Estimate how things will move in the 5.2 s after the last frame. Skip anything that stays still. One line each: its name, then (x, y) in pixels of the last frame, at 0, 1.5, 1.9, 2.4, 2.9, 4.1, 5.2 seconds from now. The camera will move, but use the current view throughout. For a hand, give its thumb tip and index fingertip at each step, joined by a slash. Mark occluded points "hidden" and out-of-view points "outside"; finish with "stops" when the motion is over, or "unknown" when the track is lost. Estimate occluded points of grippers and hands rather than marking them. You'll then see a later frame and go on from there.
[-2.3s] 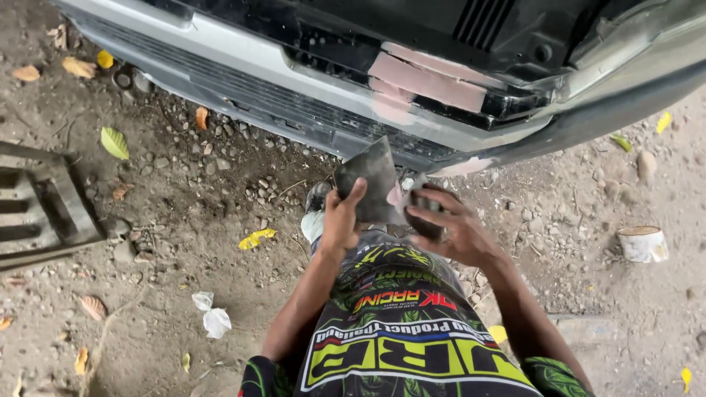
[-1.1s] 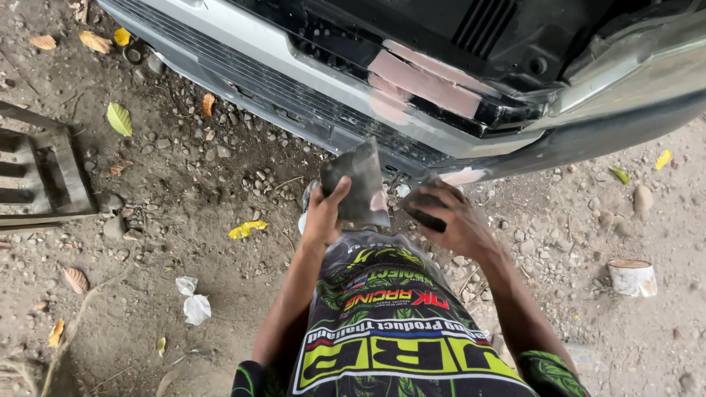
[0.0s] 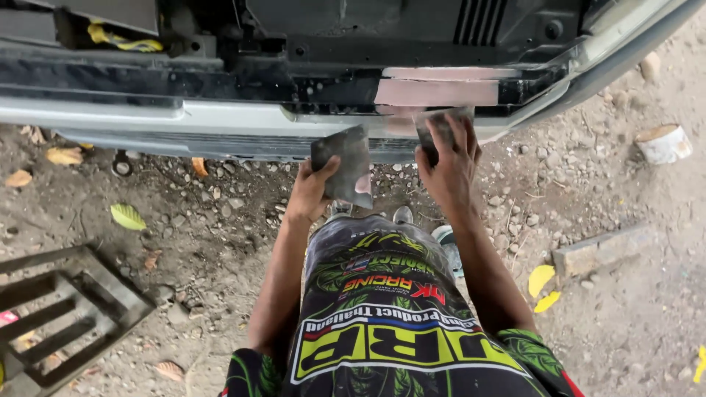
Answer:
large metal putty plate with a pink filler dab: (344, 167) (382, 167) (386, 179) (401, 184) (371, 174) (315, 174) (302, 194)
small dark metal filler spreader: (443, 132) (452, 191) (466, 182) (460, 182) (436, 215) (416, 150) (403, 107)
left hand: (338, 159)/(345, 156) (376, 159)/(379, 165) (379, 170)/(383, 173) (399, 189)/(406, 197) (371, 187)/(378, 192) (305, 166)/(314, 174) (294, 184)/(303, 186)
right hand: (419, 153)/(428, 122) (449, 221)/(438, 197) (468, 210)/(455, 185) (455, 207)/(446, 178) (439, 245)/(423, 222) (414, 154)/(407, 138) (410, 122)/(401, 100)

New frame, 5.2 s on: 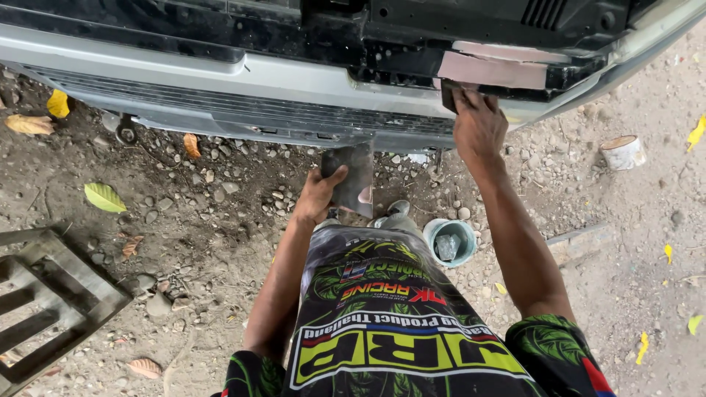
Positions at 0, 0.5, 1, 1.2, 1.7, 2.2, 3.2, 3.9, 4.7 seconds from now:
large metal putty plate with a pink filler dab: (350, 179) (351, 181) (351, 184) (353, 185) (349, 189) (350, 190) (425, 169) (430, 160) (376, 170)
small dark metal filler spreader: (457, 96) (449, 93) (454, 95) (445, 93) (473, 104) (476, 111) (476, 172) (488, 195) (494, 130)
left hand: (345, 168)/(350, 171) (346, 172)/(349, 178) (347, 174)/(351, 176) (349, 175)/(352, 181) (346, 179)/(348, 184) (347, 179)/(350, 184) (418, 165)/(417, 160) (426, 152)/(428, 160) (371, 164)/(373, 167)
right hand: (462, 112)/(456, 89) (456, 103)/(457, 83) (464, 112)/(461, 91) (451, 100)/(452, 88) (474, 124)/(470, 97) (488, 131)/(476, 107) (486, 179)/(476, 170) (472, 221)/(471, 202) (472, 139)/(480, 125)

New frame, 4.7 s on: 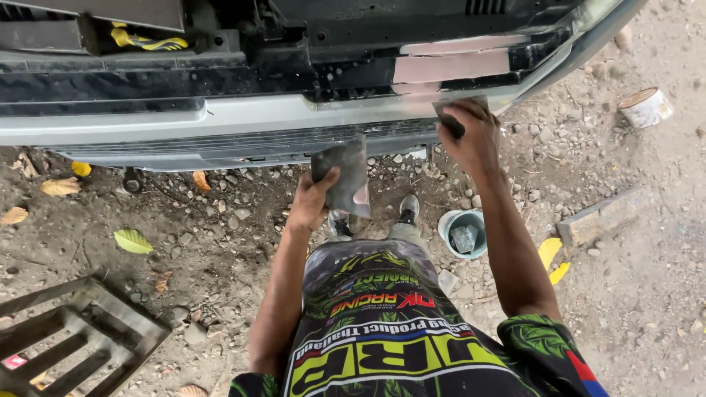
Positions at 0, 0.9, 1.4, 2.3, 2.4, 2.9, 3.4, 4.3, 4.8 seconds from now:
large metal putty plate with a pink filler dab: (343, 176) (337, 195) stops
small dark metal filler spreader: (459, 116) (452, 115) (449, 120) (430, 125) (432, 123) (433, 121) (433, 128) (440, 126) (440, 125)
left hand: (336, 172)/(342, 174) (330, 187)/(334, 187) (328, 188)/(335, 191) (326, 190)/(330, 193) (326, 189)/(329, 193) (326, 190)/(329, 194) (326, 191)/(326, 189) (328, 192)/(331, 192) (328, 189)/(329, 184)
right hand: (439, 129)/(444, 113) (435, 128)/(440, 113) (431, 130)/(436, 115) (406, 139)/(416, 119) (407, 134)/(418, 114) (407, 132)/(418, 113) (409, 137)/(419, 120) (417, 133)/(427, 115) (418, 137)/(427, 119)

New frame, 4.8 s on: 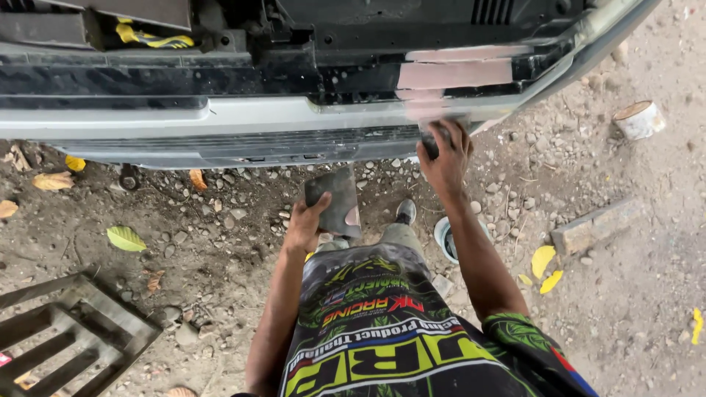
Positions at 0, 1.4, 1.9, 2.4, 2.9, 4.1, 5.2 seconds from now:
large metal putty plate with a pink filler dab: (333, 202) (329, 205) (352, 199) (388, 198) (390, 181) (439, 164) (357, 155)
small dark metal filler spreader: (442, 133) (400, 146) (440, 185) (448, 219) (428, 228) (512, 206) (452, 108)
left hand: (328, 194)/(330, 189) (322, 199)/(325, 202) (346, 195)/(348, 195) (381, 207)/(371, 221) (385, 188)/(382, 201) (434, 154)/(427, 162) (353, 149)/(358, 154)
right hand: (419, 144)/(429, 126) (396, 170)/(391, 150) (426, 204)/(429, 185) (433, 239)/(440, 206) (415, 252)/(414, 227) (519, 247)/(502, 216) (437, 122)/(455, 98)

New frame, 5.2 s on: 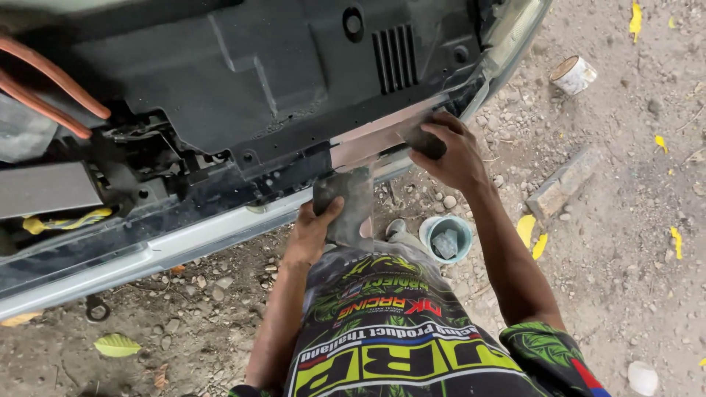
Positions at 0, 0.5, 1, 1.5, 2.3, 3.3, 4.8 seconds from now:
left hand: (340, 201)/(345, 201) (343, 200)/(347, 206) (345, 198)/(346, 205) (343, 198)/(347, 202) (340, 198)/(345, 200) (353, 194)/(356, 199) (351, 210)/(356, 211)
right hand: (413, 155)/(425, 127) (411, 152)/(423, 124) (416, 173)/(427, 144) (415, 161)/(429, 130) (422, 173)/(433, 143) (410, 151)/(424, 123) (418, 161)/(426, 133)

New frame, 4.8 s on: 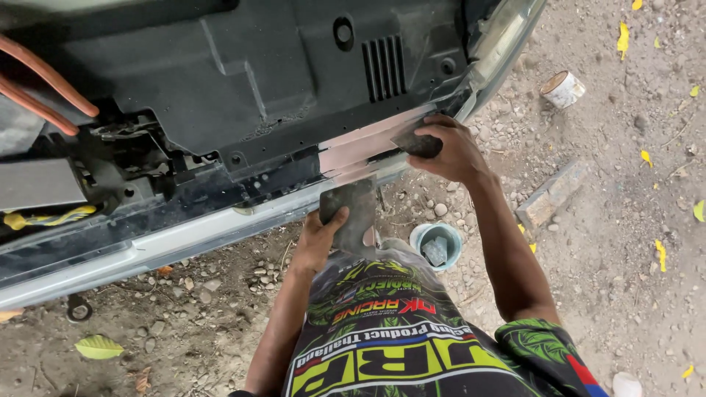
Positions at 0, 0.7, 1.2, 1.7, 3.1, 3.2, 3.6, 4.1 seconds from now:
large metal putty plate with a pink filler dab: (350, 215) (357, 211) (384, 196) (427, 198) (410, 195) (407, 198) (391, 206) (434, 208)
small dark metal filler spreader: (419, 141) (441, 189) (437, 230) (485, 191) (448, 230) (448, 224) (459, 210) (446, 160)
left hand: (346, 210)/(351, 212) (353, 210)/(356, 214) (381, 198)/(385, 203) (423, 210)/(420, 231) (414, 206)/(408, 203) (409, 207)/(404, 205) (380, 205)/(383, 204) (424, 210)/(427, 227)
right hand: (412, 162)/(419, 134) (427, 209)/(428, 178) (442, 265)/(434, 239) (471, 207)/(475, 181) (441, 253)/(425, 227) (444, 245)/(428, 227) (456, 238)/(439, 211) (476, 139)/(458, 137)

